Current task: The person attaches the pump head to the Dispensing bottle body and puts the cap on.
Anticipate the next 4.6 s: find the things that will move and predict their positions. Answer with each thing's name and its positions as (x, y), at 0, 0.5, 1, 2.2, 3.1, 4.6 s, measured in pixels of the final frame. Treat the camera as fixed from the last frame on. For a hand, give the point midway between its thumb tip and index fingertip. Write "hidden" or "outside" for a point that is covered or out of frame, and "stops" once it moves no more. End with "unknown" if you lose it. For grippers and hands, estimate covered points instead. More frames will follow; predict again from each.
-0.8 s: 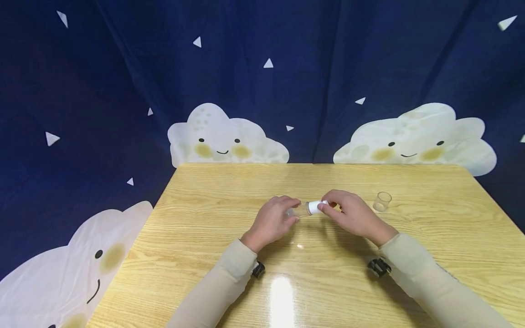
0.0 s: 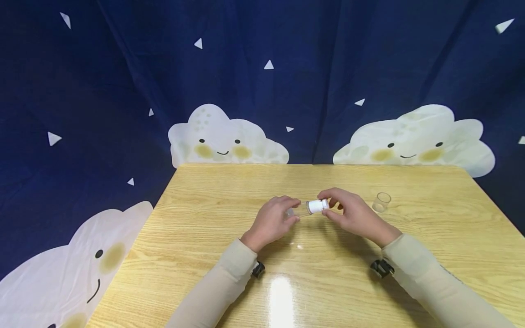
right hand: (323, 205) (321, 207) (321, 204) (344, 199) (380, 192) (379, 201)

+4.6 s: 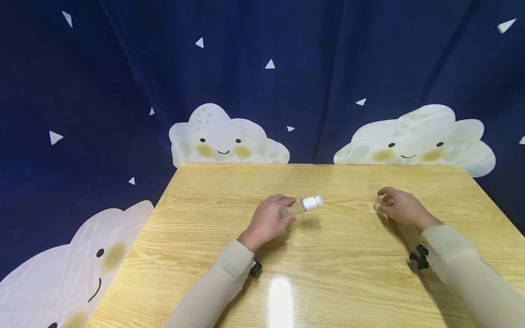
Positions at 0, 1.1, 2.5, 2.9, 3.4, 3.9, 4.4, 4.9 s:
clear plastic cap: (382, 202) (381, 203) (365, 201) (359, 201) (354, 202) (350, 200) stops
right hand: (379, 201) (378, 202) (361, 197) (354, 198) (351, 198) stops

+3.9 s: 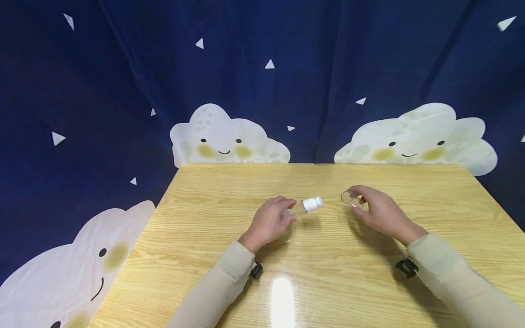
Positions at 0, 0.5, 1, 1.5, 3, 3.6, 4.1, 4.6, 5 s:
clear plastic cap: (350, 200) (347, 200) (347, 197) (341, 199) (330, 201) (326, 203) (324, 204) (322, 206) (321, 208)
right hand: (351, 199) (349, 199) (349, 196) (342, 198) (330, 200) (330, 200) (328, 201) (328, 203) (326, 205)

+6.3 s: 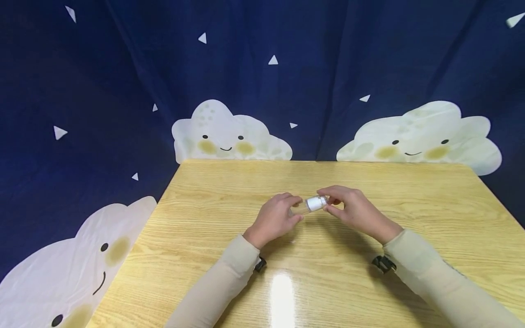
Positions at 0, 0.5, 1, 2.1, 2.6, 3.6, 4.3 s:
clear dispensing bottle body: (298, 209) (296, 210) (292, 208) (284, 203) (278, 197) (254, 190) (248, 193)
white pump head: (316, 203) (315, 205) (310, 203) (296, 191) (285, 183) (255, 173) (244, 178)
clear plastic cap: (317, 202) (316, 204) (312, 202) (298, 190) (286, 182) (255, 171) (243, 176)
left hand: (305, 209) (305, 210) (301, 209) (290, 202) (282, 195) (259, 185) (250, 188)
right hand: (323, 200) (323, 201) (332, 198) (338, 198) (335, 200) stops

